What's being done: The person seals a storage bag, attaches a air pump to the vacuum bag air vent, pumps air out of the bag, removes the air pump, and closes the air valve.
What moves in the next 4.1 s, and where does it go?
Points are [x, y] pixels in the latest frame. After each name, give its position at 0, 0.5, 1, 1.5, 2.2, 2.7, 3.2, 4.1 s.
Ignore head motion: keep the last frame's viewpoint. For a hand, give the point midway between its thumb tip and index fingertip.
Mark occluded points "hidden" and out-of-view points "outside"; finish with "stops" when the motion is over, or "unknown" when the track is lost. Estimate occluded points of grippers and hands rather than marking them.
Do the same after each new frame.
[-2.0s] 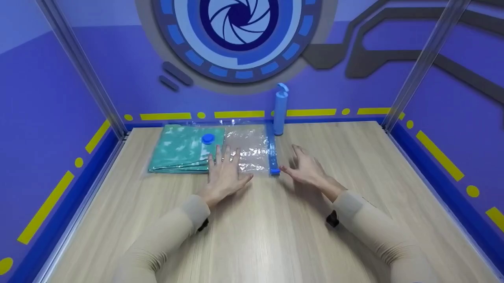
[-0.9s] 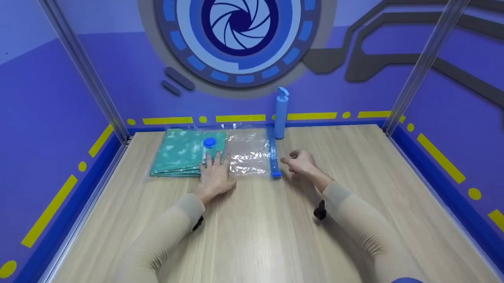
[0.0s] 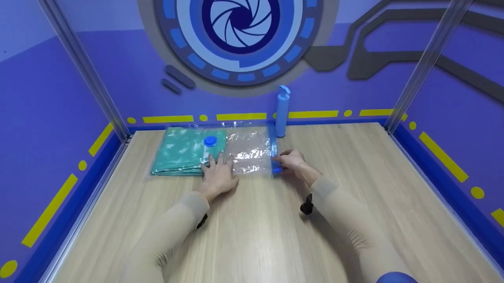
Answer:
clear vacuum storage bag with green cloth: [217, 151] [217, 151] [215, 153] [214, 156] [214, 161] [214, 166] [215, 173] [214, 172]
small blue zip slider clip: [277, 171] [277, 170] [276, 173] [277, 177] [278, 184] [279, 191] [283, 196] [282, 187]
round blue valve cap: [210, 141] [210, 141] [209, 144] [208, 146] [208, 152] [208, 156] [208, 163] [209, 163]
left hand: [238, 168] [235, 167] [230, 169] [228, 174] [229, 182] [228, 188] [229, 196] [267, 196]
right hand: [280, 160] [277, 162] [276, 166] [277, 170] [277, 177] [279, 184] [283, 190] [283, 183]

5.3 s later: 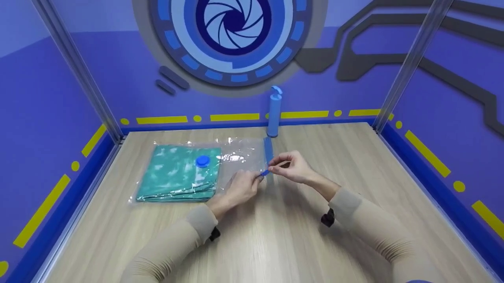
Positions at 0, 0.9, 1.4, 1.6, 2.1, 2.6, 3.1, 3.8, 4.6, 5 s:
small blue zip slider clip: [265, 173] [259, 168] [260, 166] stops
left hand: [265, 183] [263, 177] [262, 175] [262, 175] [263, 176] [262, 174] [260, 172] stops
right hand: [272, 171] [262, 171] [262, 170] [262, 170] [264, 170] [265, 171] [261, 168] [263, 168] stops

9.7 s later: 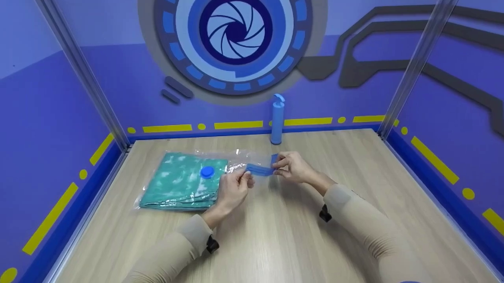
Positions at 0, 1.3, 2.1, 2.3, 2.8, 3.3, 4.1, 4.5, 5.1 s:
small blue zip slider clip: [273, 168] [275, 165] [277, 165] [277, 165] [279, 163] [279, 163] [284, 158] [277, 160] [280, 157]
right hand: [275, 172] [276, 169] [279, 168] [280, 168] [282, 167] [282, 165] [286, 162] [282, 165] [274, 171]

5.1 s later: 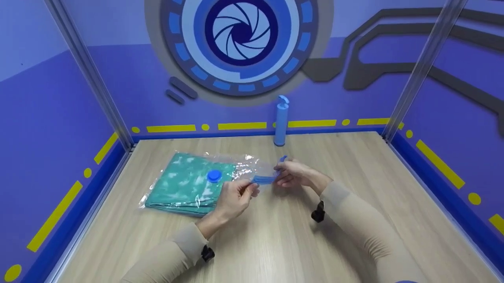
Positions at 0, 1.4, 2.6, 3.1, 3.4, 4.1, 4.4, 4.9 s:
clear vacuum storage bag with green cloth: [217, 184] [220, 186] [240, 186] [253, 186] stops
small blue zip slider clip: [283, 159] [283, 150] [296, 148] [306, 148] [309, 152] stops
round blue valve cap: [214, 175] [215, 174] [230, 175] [243, 175] [247, 176] stops
left hand: [261, 190] [196, 172] [193, 185] [203, 191] [205, 190] [220, 173] [243, 173] [252, 179]
right hand: [278, 173] [283, 176] [298, 175] [311, 175] [318, 177] [317, 163] [296, 163] [263, 170]

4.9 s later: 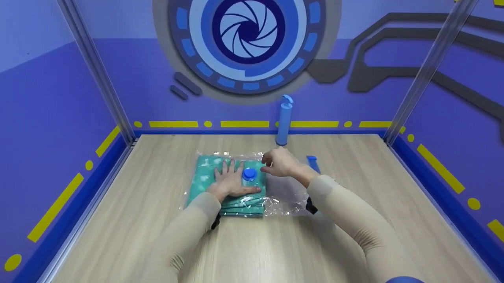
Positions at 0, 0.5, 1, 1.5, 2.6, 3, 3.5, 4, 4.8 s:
right hand: [265, 169] [254, 177] stops

